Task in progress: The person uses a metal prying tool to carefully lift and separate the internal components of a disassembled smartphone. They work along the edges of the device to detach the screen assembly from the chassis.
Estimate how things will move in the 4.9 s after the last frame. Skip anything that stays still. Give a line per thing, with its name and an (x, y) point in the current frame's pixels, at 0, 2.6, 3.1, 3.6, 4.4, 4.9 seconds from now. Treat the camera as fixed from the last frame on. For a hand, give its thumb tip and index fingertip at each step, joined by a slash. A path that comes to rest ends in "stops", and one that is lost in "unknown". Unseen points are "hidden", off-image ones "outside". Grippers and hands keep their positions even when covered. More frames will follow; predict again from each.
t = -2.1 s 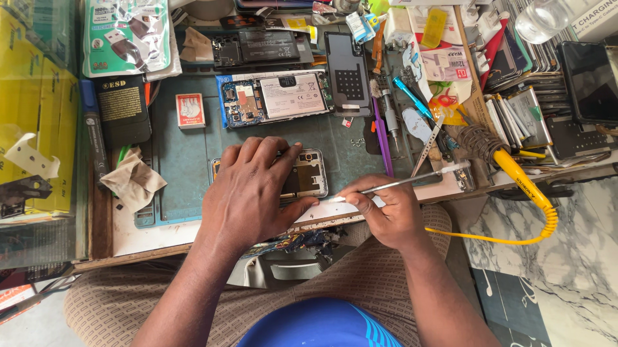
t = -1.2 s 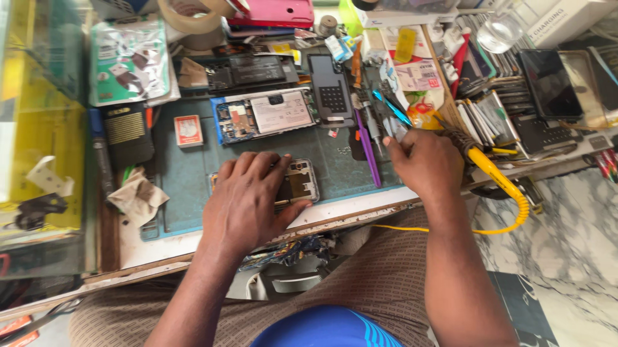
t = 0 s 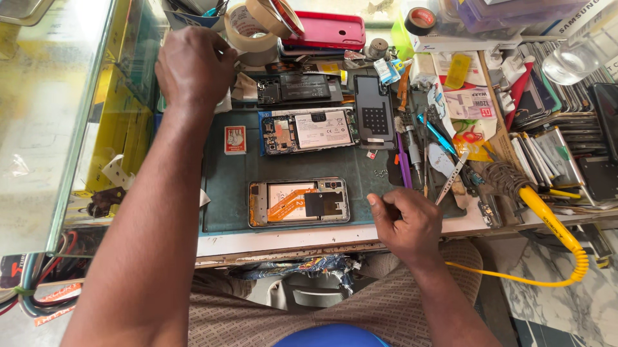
black screwdriver with cream collar: hidden hidden (402, 208) (403, 214) (378, 159) (369, 158)
left hand: (235, 49)/(225, 44) (326, 124)/(325, 128) (345, 229)/(344, 207) (353, 229)/(354, 223) (329, 227)/(301, 187) (329, 224)/(300, 185)
right hand: (370, 195)/(386, 206) (410, 191)/(415, 172) (417, 208)/(413, 194) (409, 212)/(415, 190) (364, 164)/(387, 132) (358, 163)/(372, 135)

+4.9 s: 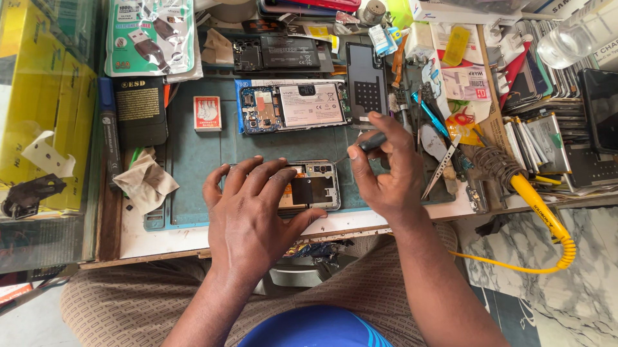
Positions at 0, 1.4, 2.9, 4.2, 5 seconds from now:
black screwdriver with cream collar: (369, 144) (353, 138) (359, 136) (363, 139) (364, 135)
left hand: (321, 215)/(289, 171) (355, 153)/(361, 140) (364, 159)/(364, 139) (360, 156)/(370, 147) (357, 155)/(370, 152)
right hand: (355, 148)/(375, 118) (356, 128)/(345, 116) (367, 129)/(354, 126) (366, 144)/(356, 123) (372, 134)/(354, 119)

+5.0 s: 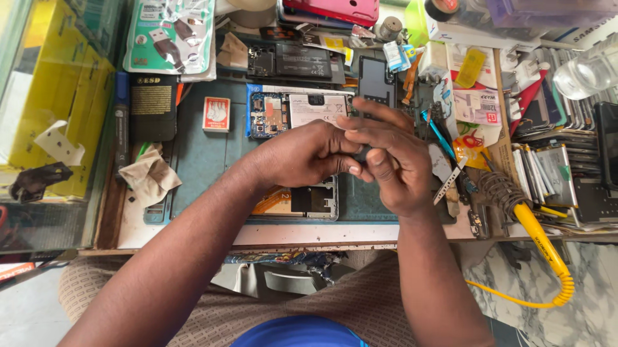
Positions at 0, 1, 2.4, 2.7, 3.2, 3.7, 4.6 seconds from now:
black screwdriver with cream collar: (362, 153) (419, 144) (374, 208) (370, 208) (364, 215) (360, 215) (354, 223)
left hand: (355, 172)/(369, 170) (340, 101)/(343, 112) (331, 153)/(324, 145) (333, 157)/(324, 147) (333, 158)/(325, 148) (354, 224)/(366, 218) (345, 239)/(351, 221)
right hand: (369, 155)/(353, 137) (452, 132)/(447, 124) (387, 210)/(394, 192) (384, 209)/(392, 191) (364, 217)/(381, 201) (355, 219)/(366, 204) (350, 228)/(359, 212)

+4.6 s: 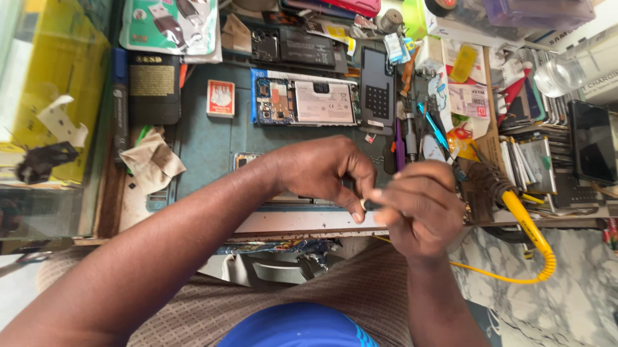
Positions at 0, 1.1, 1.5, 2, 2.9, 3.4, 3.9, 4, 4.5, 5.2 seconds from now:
black screwdriver with cream collar: (370, 204) (369, 199) (374, 199) (372, 207) (370, 203) (379, 202) (368, 202) (367, 201) (369, 205) (385, 223)
left hand: (359, 221)/(363, 205) (361, 221)/(360, 196) (363, 205)/(368, 208) (359, 220)/(366, 210) (364, 221)/(373, 222) (364, 217)/(368, 208) (358, 222)/(366, 205) (360, 223)/(372, 209) (358, 223)/(358, 206) (357, 141)/(356, 136)
right hand: (372, 208)/(377, 193) (381, 197)/(378, 188) (394, 199)/(380, 192) (378, 209)/(363, 198) (384, 206)/(376, 199) (376, 206)/(363, 196) (370, 203)/(373, 194) (373, 202)/(370, 193) (366, 210)/(364, 187) (372, 218)/(372, 203)

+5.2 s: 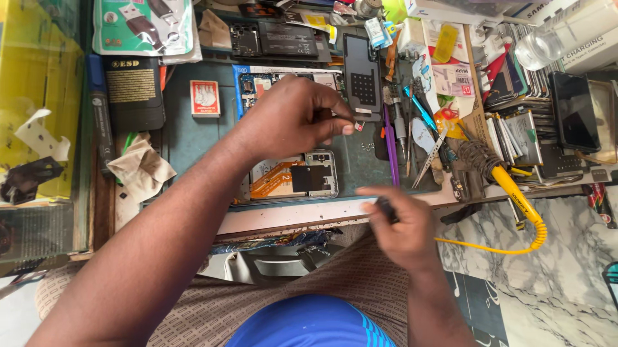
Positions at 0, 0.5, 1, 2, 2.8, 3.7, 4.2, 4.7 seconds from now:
thin metal prying tool: (408, 149) (408, 149) (408, 149) (408, 149) (410, 153) (436, 155) (457, 158) (457, 197)
black screwdriver with cream collar: (384, 207) (371, 214) (383, 182) (414, 103) (397, 101) stops
left hand: (352, 128)/(350, 124) (339, 115)/(339, 111) (323, 88)/(314, 87) (319, 115)/(314, 109) (322, 120)/(317, 115) (325, 132)/(319, 125) (337, 142)/(327, 135) (344, 220)/(335, 203)
right hand: (372, 203)/(371, 189) (352, 208)/(351, 199) (385, 189)/(385, 159) (423, 112)/(420, 92) (406, 149)/(417, 150) (432, 138)/(437, 137) (430, 186)/(453, 146) (404, 208)/(420, 195)

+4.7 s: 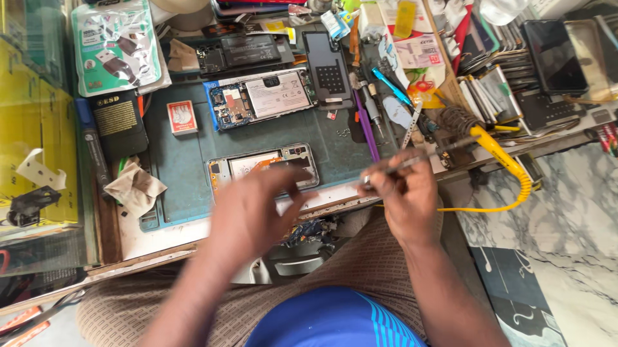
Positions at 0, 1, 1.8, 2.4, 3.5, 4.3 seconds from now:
thin metal prying tool: (421, 157) (415, 172) (380, 147) (356, 104) (337, 158) (360, 123)
left hand: (315, 197)/(307, 183) (308, 217)/(297, 216) (297, 191)/(258, 143) (289, 183)/(254, 139) stops
right hand: (377, 178)/(391, 164) (375, 178)/(379, 171) (340, 158)/(340, 149) (323, 128)/(323, 125) (312, 149)/(311, 137) (338, 133)/(336, 135)

